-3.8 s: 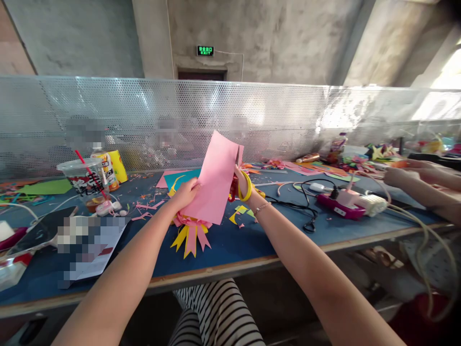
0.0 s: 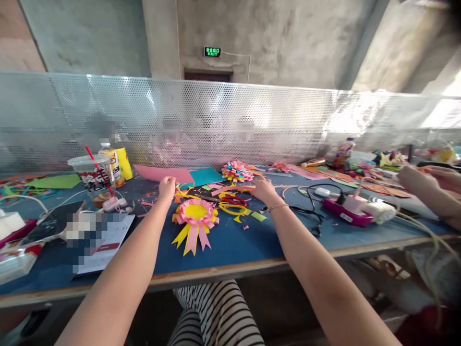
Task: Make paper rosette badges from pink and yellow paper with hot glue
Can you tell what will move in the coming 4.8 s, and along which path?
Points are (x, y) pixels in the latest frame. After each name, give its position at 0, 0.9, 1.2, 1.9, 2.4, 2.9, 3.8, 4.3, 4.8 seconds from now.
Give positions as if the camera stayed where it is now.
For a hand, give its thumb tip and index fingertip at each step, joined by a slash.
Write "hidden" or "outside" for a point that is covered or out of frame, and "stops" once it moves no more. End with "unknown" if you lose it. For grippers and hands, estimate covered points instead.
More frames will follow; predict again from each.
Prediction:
pink paper sheet: (164, 175) (154, 187) stops
yellow-handled scissors: (229, 205) (229, 205) (229, 205) (224, 204) (228, 187) (220, 189) (223, 195) (222, 193) (225, 195)
pink paper strip: (231, 189) (215, 193) (208, 193) (204, 204) (196, 196) (203, 196) (214, 206) (215, 207) (202, 195)
left hand: (174, 179)/(176, 180) (215, 183)/(212, 173) (215, 190)/(216, 175) (202, 180)/(202, 171) (195, 174)/(191, 170) (203, 171)/(206, 180) (212, 175)/(209, 186) (213, 175)/(211, 187) (197, 171)/(201, 175)

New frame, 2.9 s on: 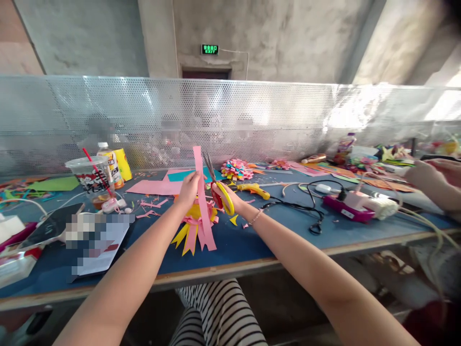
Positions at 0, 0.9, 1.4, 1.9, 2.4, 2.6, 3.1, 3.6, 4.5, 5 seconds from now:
yellow-handled scissors: (219, 188) (221, 194) (221, 192) (224, 194) (227, 197) (223, 198) (223, 200) (223, 200) (226, 206) (226, 206)
pink paper strip: (202, 195) (213, 205) (214, 206) (201, 194) (198, 194) (202, 198) (202, 197) (200, 178) (185, 176) (184, 176)
yellow hot glue gun: (254, 189) (254, 189) (254, 189) (254, 189) (254, 189) (254, 189) (254, 189) (254, 189) (248, 188) (236, 182)
left hand: (201, 170)/(204, 179) (210, 174)/(208, 185) (212, 174)/(209, 186) (195, 171)/(199, 174) (190, 171)/(190, 171) (198, 172)/(196, 173) (201, 174)/(200, 176) (201, 174)/(199, 175) (190, 176)/(186, 179) (186, 177)/(184, 179)

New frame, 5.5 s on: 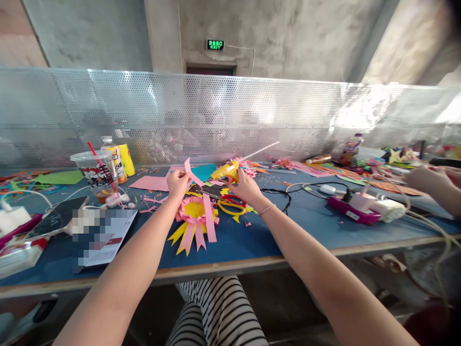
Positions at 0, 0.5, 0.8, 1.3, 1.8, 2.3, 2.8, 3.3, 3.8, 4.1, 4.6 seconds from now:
pink paper strip: (191, 174) (193, 174) (192, 173) (190, 172) (191, 168) (207, 175) (210, 171) (202, 166) (203, 169) (206, 170) (209, 173)
yellow hot glue gun: (227, 171) (225, 172) (225, 173) (225, 173) (237, 178) (249, 191) stops
left hand: (190, 172)/(188, 175) (192, 174)/(190, 176) (191, 174)/(189, 176) (190, 173)/(188, 175) (195, 171)/(190, 173) (212, 179)/(204, 179) (216, 180)/(210, 178) (205, 170)/(204, 171) (203, 169)/(198, 170) (205, 174)/(201, 173) (206, 178)/(205, 174)
right hand: (227, 183)/(234, 173) (228, 183)/(231, 175) (228, 183)/(231, 176) (230, 184)/(232, 176) (235, 188)/(243, 178) (218, 187)/(212, 180) (213, 185)/(210, 187) (204, 169)/(205, 176) (204, 174)/(205, 177) (205, 174)/(206, 179) (208, 173)/(210, 179)

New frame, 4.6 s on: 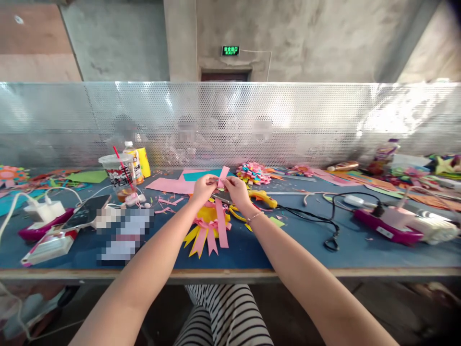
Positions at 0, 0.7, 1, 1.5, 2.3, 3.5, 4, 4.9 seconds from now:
pink paper strip: (223, 178) (225, 177) (225, 178) (227, 178) (227, 180) (220, 174) (220, 179) (193, 177)
yellow hot glue gun: (262, 198) (262, 198) (262, 198) (262, 198) (262, 198) (262, 198) (262, 198) (251, 182)
left hand: (219, 183)/(218, 179) (225, 185)/(223, 186) (226, 185)/(224, 187) (227, 187)/(225, 188) (229, 187)/(226, 192) (223, 181)/(220, 187) (221, 180)/(216, 182) (195, 173)/(193, 174)
right hand: (221, 178)/(223, 184) (223, 176)/(226, 183) (226, 175)/(230, 179) (225, 176)/(227, 182) (229, 173)/(230, 176) (221, 179)/(221, 180) (220, 181)/(221, 183) unknown

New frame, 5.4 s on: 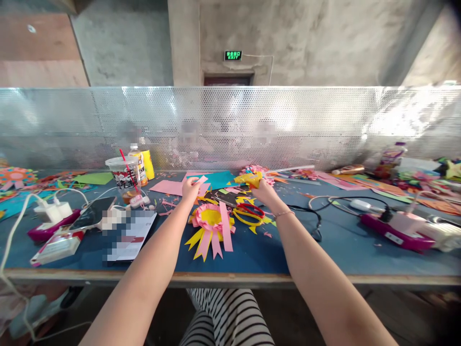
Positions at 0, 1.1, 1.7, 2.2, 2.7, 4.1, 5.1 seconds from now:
pink paper strip: (200, 182) (205, 186) (206, 187) (206, 186) (207, 189) (211, 188) (212, 183)
yellow hot glue gun: (249, 179) (247, 185) (254, 169) (245, 188) (251, 190) (240, 180) (259, 188)
left hand: (202, 182)/(199, 180) (207, 186)/(203, 185) (208, 186)/(204, 184) (208, 186)/(205, 185) (209, 189)/(206, 187) (213, 186)/(209, 185) (214, 184)/(209, 183)
right hand: (252, 188)/(251, 185) (250, 193)/(249, 187) (253, 175)/(255, 171) (246, 195)/(250, 192) (252, 195)/(256, 193) (245, 190)/(246, 184) (260, 194)/(264, 185)

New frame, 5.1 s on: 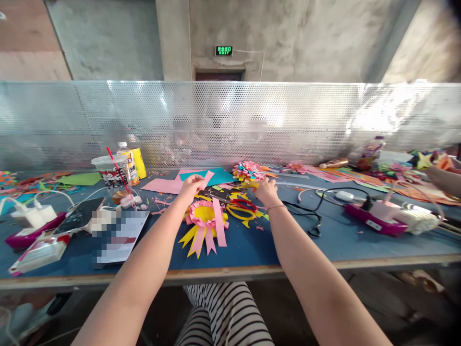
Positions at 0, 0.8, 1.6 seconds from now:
pink paper strip: (205, 180) (216, 187) (210, 191)
pink paper strip: (219, 223) (219, 223) (238, 208)
yellow hot glue gun: (251, 184) (262, 191) (262, 191)
left hand: (207, 180)/(202, 180) (210, 200)/(207, 197) (204, 201)/(205, 190)
right hand: (253, 189)/(256, 180) (221, 184)/(223, 185) (227, 187)/(233, 190)

